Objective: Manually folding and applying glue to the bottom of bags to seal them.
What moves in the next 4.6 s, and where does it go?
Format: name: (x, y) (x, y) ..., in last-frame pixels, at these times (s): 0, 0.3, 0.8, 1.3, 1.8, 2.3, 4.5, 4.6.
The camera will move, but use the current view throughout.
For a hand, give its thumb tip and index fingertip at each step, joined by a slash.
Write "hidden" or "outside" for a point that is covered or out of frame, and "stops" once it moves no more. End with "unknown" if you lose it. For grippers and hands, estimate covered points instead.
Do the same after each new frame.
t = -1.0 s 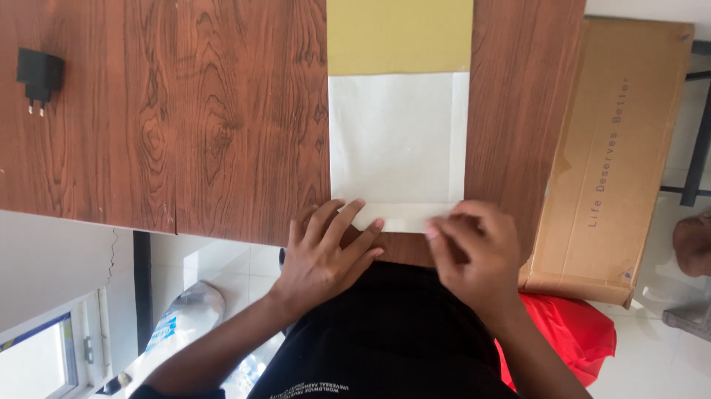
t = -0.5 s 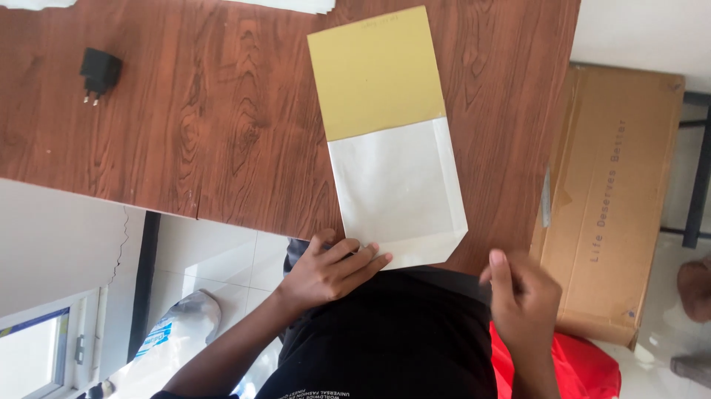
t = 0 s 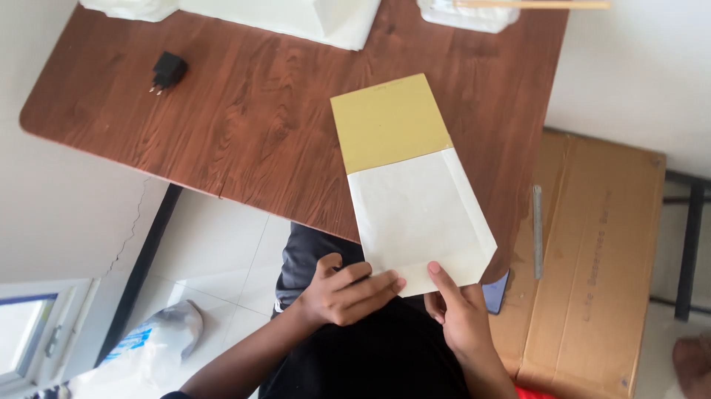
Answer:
white paper bag: (420, 222) (381, 213) (343, 196) (329, 212) (569, 132) (514, 102) outside outside
yellow cardboard template: (398, 144) (291, 151) (182, 172) (147, 166) (212, 110) (384, 101) stops
left hand: (390, 280)/(399, 279) (251, 244)/(258, 197) (176, 221)/(170, 194) (139, 215)/(124, 186) (176, 96)/(162, 81) (444, 142)/(432, 90) outside outside
right hand: (433, 264)/(423, 260) (413, 269)/(406, 240) (392, 249)/(414, 269) (378, 235)/(397, 251) (553, 201)/(565, 182) (503, 160)/(495, 157) unknown

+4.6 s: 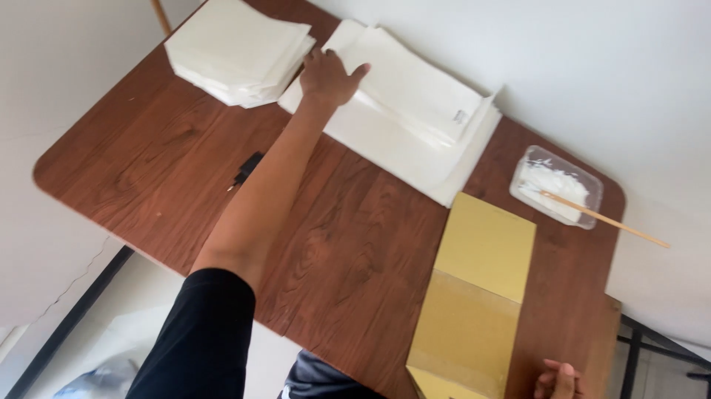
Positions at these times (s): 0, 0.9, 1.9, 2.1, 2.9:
stack of folded white papers: (413, 86) (412, 91) (418, 353) (489, 343) (620, 320)
curled white paper sheet: hidden hidden (460, 141) (460, 141) (448, 130)
left hand: (370, 65)/(327, 51) (373, 83)/(335, 39) (373, 379)/(336, 378) (431, 356)/(398, 284) (419, 168)/(415, 155)
right hand: (569, 366)/(544, 365) (574, 370)/(548, 372) (481, 377)/(471, 349) (526, 381)/(520, 362) (671, 398)/(655, 380)

